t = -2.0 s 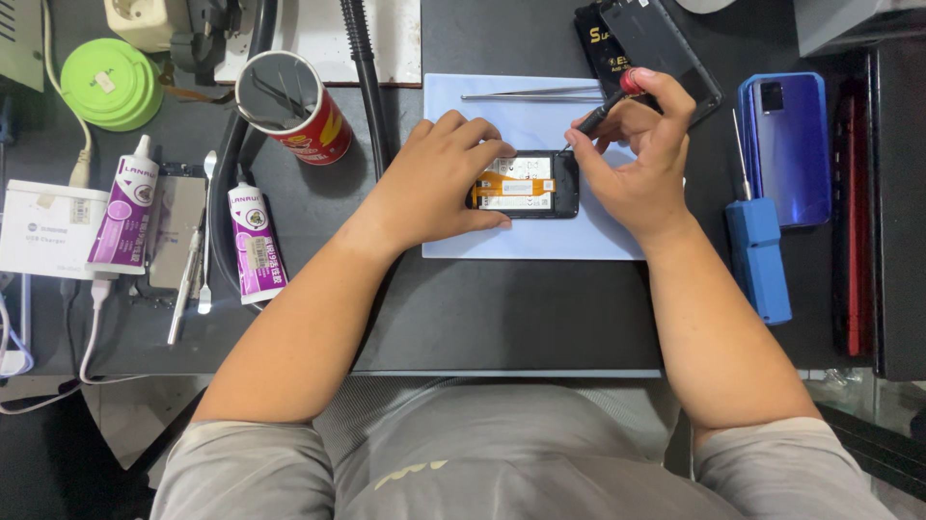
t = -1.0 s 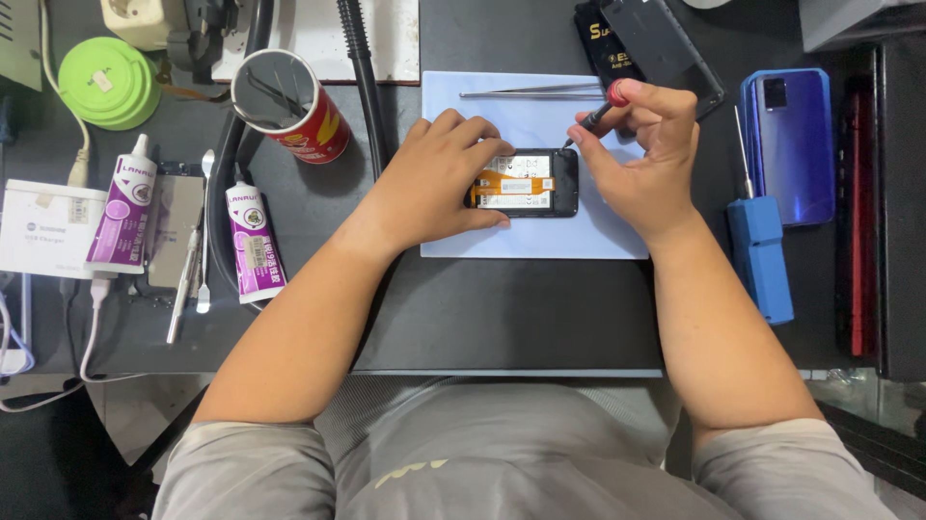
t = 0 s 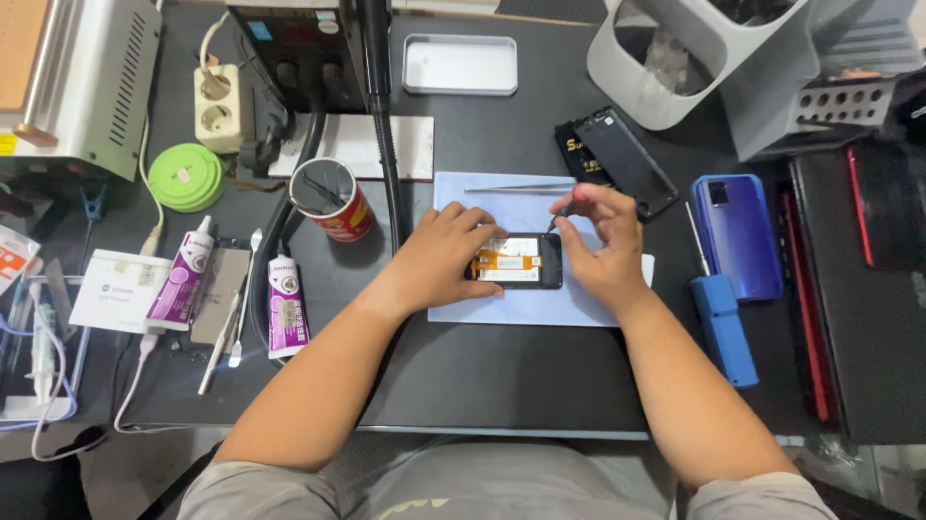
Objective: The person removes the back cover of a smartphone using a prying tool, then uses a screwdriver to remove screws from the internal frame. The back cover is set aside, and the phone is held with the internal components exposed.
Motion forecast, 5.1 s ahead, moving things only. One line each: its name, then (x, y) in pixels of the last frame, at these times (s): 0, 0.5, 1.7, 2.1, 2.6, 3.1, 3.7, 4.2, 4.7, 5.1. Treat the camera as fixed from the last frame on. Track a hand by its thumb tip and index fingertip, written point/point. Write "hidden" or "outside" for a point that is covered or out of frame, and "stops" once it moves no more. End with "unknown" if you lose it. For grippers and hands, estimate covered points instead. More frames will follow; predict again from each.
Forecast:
right hand: (550, 218)/(579, 181) (537, 224)/(568, 183) (545, 223)/(582, 184) (559, 211)/(582, 178) (566, 211)/(586, 177) (552, 226)/(587, 186) (547, 223)/(587, 174) (550, 221)/(584, 176) (551, 219)/(583, 170) (548, 219)/(607, 159)

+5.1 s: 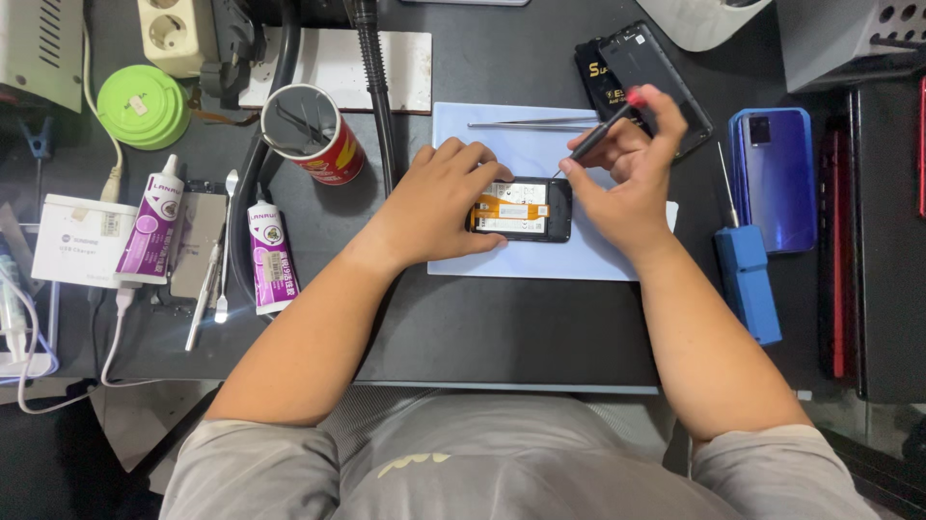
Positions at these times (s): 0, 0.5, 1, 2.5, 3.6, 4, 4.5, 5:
precision screwdriver with red cap: (598, 134) (624, 136) (585, 182) (564, 182) (572, 182) (543, 203) (548, 186) (583, 171)
left hand: (495, 246)/(506, 182) (512, 219)/(505, 168) (505, 250)/(508, 182) (503, 252)/(505, 181) (505, 252)/(507, 181) (517, 209)/(511, 182) (504, 194)/(501, 185) (521, 232)/(514, 161)
right hand: (562, 159)/(638, 88) (603, 132)/(676, 111) (579, 188)/(622, 184) (555, 189)/(566, 180) (592, 193)/(589, 176) (550, 217)/(544, 197) (550, 199)/(547, 176) (588, 174)/(649, 142)

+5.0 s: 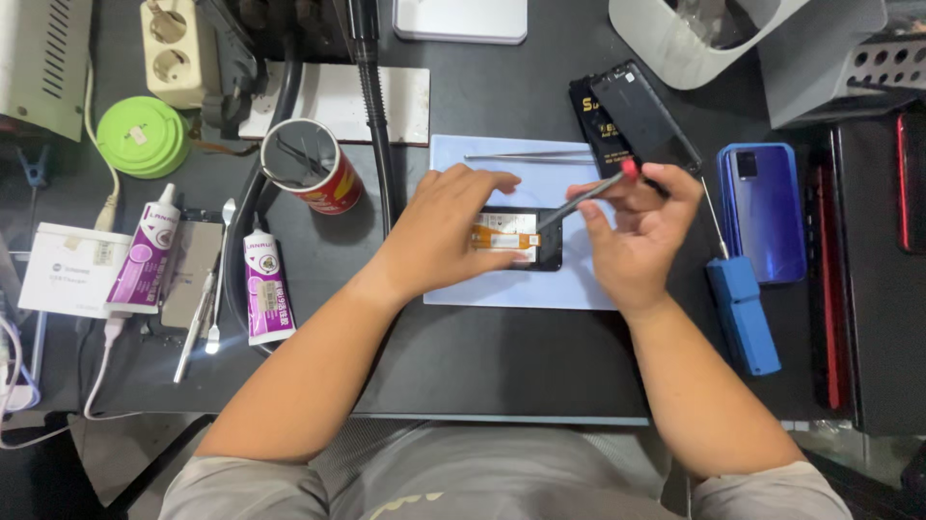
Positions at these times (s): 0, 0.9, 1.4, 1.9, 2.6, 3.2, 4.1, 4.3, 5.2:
opened black smartphone with exposed battery: (496, 238) (498, 239) (496, 231) (494, 226) (492, 216) stops
precision screwdriver with red cap: (579, 202) (594, 183) (593, 190) (600, 185) (593, 203) (584, 217) (575, 220) stops
left hand: (519, 262)/(512, 193) (504, 280)/(507, 209) (504, 271)/(502, 199) (503, 269)/(501, 197) (502, 257)/(500, 187) stops
right hand: (584, 205)/(643, 175) (591, 178)/(625, 143) (585, 186)/(619, 153) (593, 181)/(640, 148) (583, 193)/(630, 170) (575, 210)/(609, 194) (560, 223)/(591, 199) (563, 230)/(582, 205) (565, 230)/(595, 204)

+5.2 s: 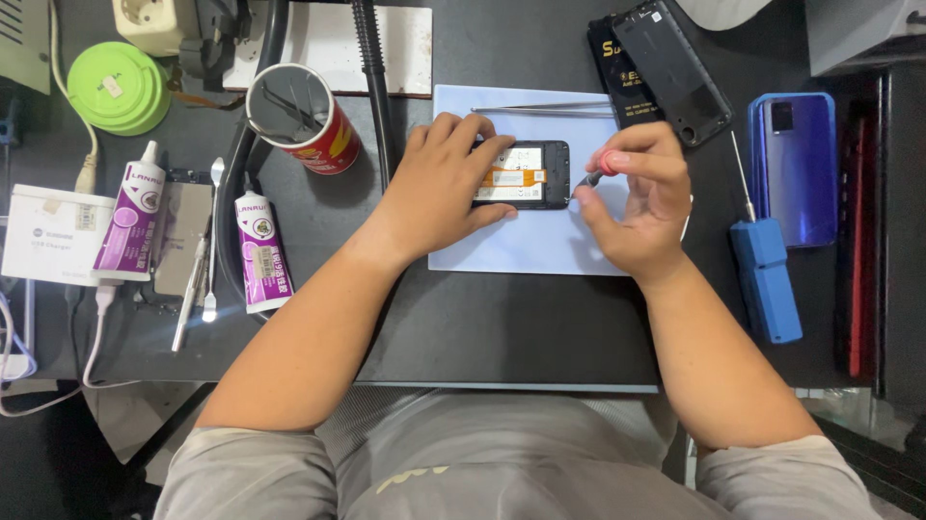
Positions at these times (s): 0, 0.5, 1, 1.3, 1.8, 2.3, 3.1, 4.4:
precision screwdriver with red cap: (590, 179) (598, 177) (595, 177) (597, 174) (592, 172) (592, 169) (665, 124) (615, 144)
left hand: (510, 219)/(509, 143) (510, 218)/(509, 141) (509, 218)/(508, 143) (509, 219)/(507, 143) (510, 218)/(510, 142) (509, 218)/(508, 143) (546, 216)/(555, 199) (554, 206)/(554, 174)
right hand: (579, 191)/(615, 161) (598, 178)/(628, 157) (596, 172)/(624, 154) (604, 167)/(631, 141) (588, 179)/(616, 144) (585, 171)/(617, 131) (653, 126)/(733, 87) (606, 146)/(678, 111)

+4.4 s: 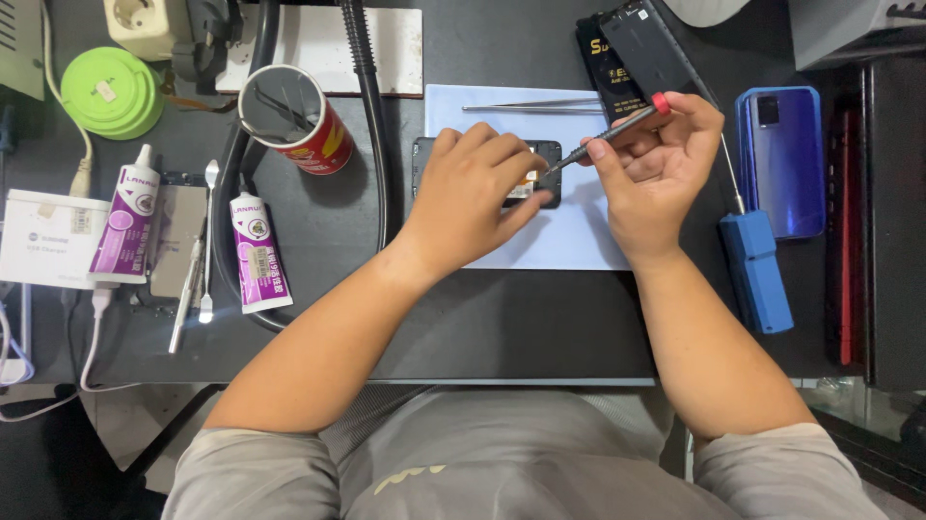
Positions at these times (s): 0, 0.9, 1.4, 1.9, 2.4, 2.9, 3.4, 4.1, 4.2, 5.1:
opened black smartphone with exposed battery: (488, 173) (513, 187) (523, 202) (539, 202) (538, 202) (539, 202) (539, 202) (529, 206) stops
precision screwdriver with red cap: (605, 140) (612, 130) (585, 141) (552, 150) (548, 151) (532, 163) (533, 145) (516, 158) (518, 162) (528, 154)
left hand: (546, 202)/(545, 170) (462, 222)/(453, 157) (467, 239)/(464, 168) (476, 241)/(480, 171) (476, 240)/(478, 172) (477, 239)/(478, 172) (474, 238)/(473, 172) (477, 247)/(484, 173) stops
right hand: (596, 142)/(665, 106) (601, 139)/(673, 95) (571, 158)/(629, 114) (544, 162)/(582, 122) (541, 160)/(576, 121) (517, 178)/(548, 148) (517, 152)/(538, 118) (509, 177)/(525, 142) (506, 183)/(528, 149) (521, 168)/(539, 135)

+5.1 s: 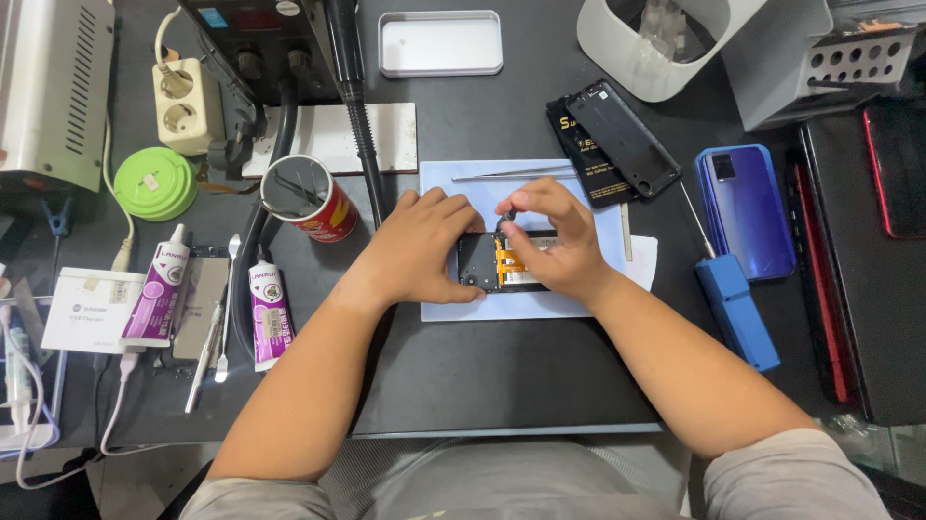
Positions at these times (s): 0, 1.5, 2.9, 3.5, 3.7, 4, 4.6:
precision screwdriver with red cap: (509, 215) (510, 210) (510, 208) (518, 202) (524, 199) (535, 193) (515, 207)
left hand: (474, 300)/(472, 236) (475, 299)/(472, 236) (476, 297)/(473, 233) (483, 257)/(472, 229) (488, 251)/(476, 235) (492, 242)/(486, 236) (501, 298)/(479, 230)
right hand: (505, 227)/(515, 199) (504, 224)/(512, 186) (505, 229)/(518, 184) (511, 220)/(530, 165) (514, 217)/(548, 159) (523, 209)/(566, 153) (507, 221)/(531, 170)

